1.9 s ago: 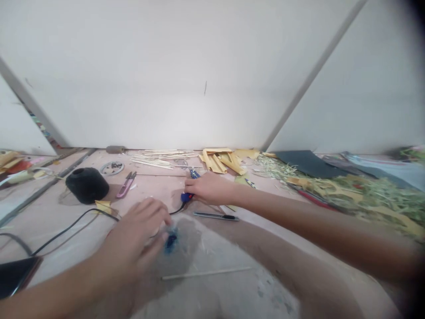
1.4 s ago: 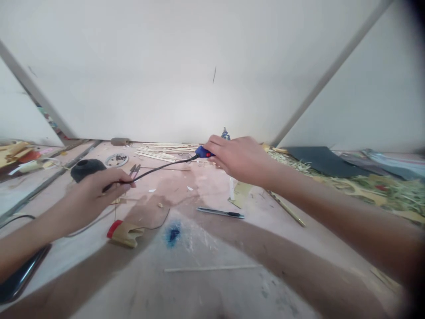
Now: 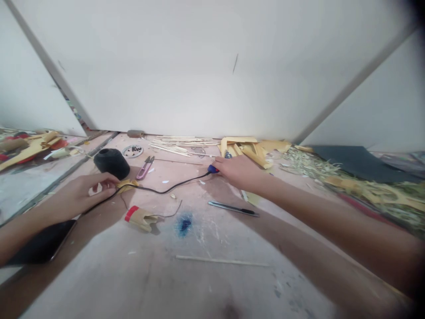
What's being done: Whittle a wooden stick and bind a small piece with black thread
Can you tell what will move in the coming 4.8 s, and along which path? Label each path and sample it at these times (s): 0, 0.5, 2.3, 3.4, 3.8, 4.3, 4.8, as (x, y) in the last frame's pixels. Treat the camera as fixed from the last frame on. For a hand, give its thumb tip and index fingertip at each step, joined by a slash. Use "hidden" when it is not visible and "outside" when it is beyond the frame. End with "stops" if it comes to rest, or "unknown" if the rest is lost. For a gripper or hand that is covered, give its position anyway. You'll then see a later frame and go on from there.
thin wooden stick: (222, 261) (222, 261) (222, 261) (223, 235) (185, 243) (181, 233) (181, 239)
silver utility knife: (233, 208) (233, 208) (233, 208) (232, 209) (218, 199) (213, 195) (213, 191)
left hand: (117, 189)/(119, 183) (110, 185)/(108, 184) unknown
right hand: (221, 169)/(218, 171) (223, 174)/(216, 172) (250, 265)/(252, 257) (248, 215)/(250, 214) (226, 209)/(228, 213) (217, 207)/(225, 227) (219, 200)/(231, 221)

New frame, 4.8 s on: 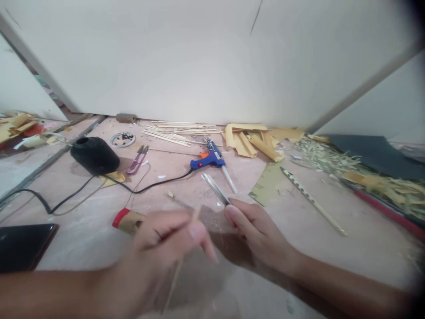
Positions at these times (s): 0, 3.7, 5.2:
thin wooden stick: (181, 261) (294, 169) (196, 168)
silver utility knife: (218, 192) (219, 214) (219, 214)
left hand: (204, 220)/(208, 255) (156, 71)/(163, 89) (150, 154)/(156, 156)
right hand: (226, 204)/(240, 229) (300, 167)/(297, 183) (249, 188)/(249, 190)

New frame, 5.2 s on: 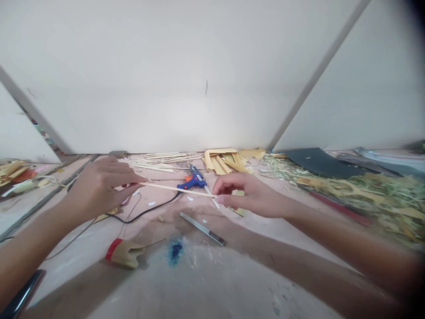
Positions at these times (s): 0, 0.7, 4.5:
thin wooden stick: (178, 190) (188, 204) hidden
left hand: (140, 183)/(146, 184) (145, 187)/(154, 188) (163, 164)/(163, 159)
right hand: (216, 199)/(219, 201) (225, 217)/(242, 223) unknown

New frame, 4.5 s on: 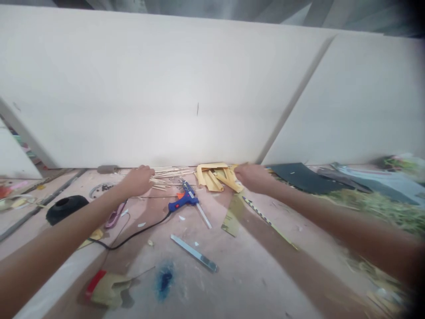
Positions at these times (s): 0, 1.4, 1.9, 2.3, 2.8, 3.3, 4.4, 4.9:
thin wooden stick: hidden (219, 165) (204, 189) (206, 223) outside (184, 271) (168, 244) (162, 245)
silver utility knife: (194, 253) (194, 253) (194, 253) (194, 253) (194, 253) (193, 246) (197, 256) (200, 241)
bunch of yellow paper scraps: hidden (248, 189) (249, 179) (249, 171) (253, 179) stops
left hand: (154, 180)/(154, 175) (211, 168)/(210, 169) (191, 187)/(187, 189) (195, 216)/(185, 217) outside (185, 290)/(188, 301) (166, 247)/(168, 280) (166, 247)/(158, 277)

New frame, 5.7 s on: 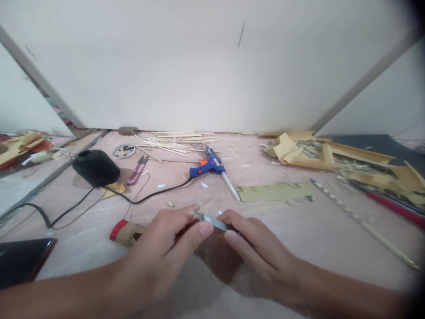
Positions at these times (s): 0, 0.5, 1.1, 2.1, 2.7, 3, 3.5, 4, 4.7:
thin wooden stick: (195, 219) (192, 217) (190, 225) hidden (188, 235) (191, 231) (189, 229) (189, 232) (193, 226)
silver utility knife: (215, 222) (215, 221) (215, 226) (214, 236) (214, 239) (215, 237) (215, 234) (215, 238) (216, 232)
left hand: (210, 221)/(208, 249) (207, 217)/(191, 247) (211, 225)/(195, 254) unknown
right hand: (224, 231)/(222, 244) (222, 230)/(224, 245) (223, 236)/(213, 243) (221, 249)/(212, 261) (225, 254)/(211, 262) (225, 248)/(221, 265) (224, 244)/(220, 261) (223, 250)/(220, 267) (225, 241)/(224, 260)

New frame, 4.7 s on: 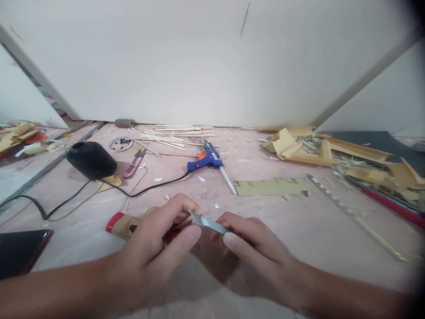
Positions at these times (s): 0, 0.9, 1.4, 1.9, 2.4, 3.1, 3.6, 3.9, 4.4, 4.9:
thin wooden stick: (189, 219) (187, 220) (187, 221) (187, 224) (191, 223) (199, 211) (198, 213) (199, 217) stops
silver utility knife: (212, 224) (211, 227) (211, 229) (211, 232) (212, 231) (213, 225) (211, 228) (212, 233) stops
left hand: (199, 225)/(197, 236) (198, 230)/(195, 239) (203, 223)/(186, 242) (206, 226)/(184, 243) (205, 228)/(187, 243) (196, 220)/(191, 243) (198, 226)/(188, 249) (209, 230)/(190, 248) (213, 235)/(187, 251) (211, 233)/(188, 251)
right hand: (220, 234)/(219, 251) (217, 234)/(221, 252) (219, 234)/(226, 261) (218, 237)/(231, 267) (222, 237)/(232, 269) (223, 236)/(225, 257) (219, 238)/(235, 264) (222, 239)/(237, 269) (223, 242)/(228, 273) (222, 242)/(214, 256)

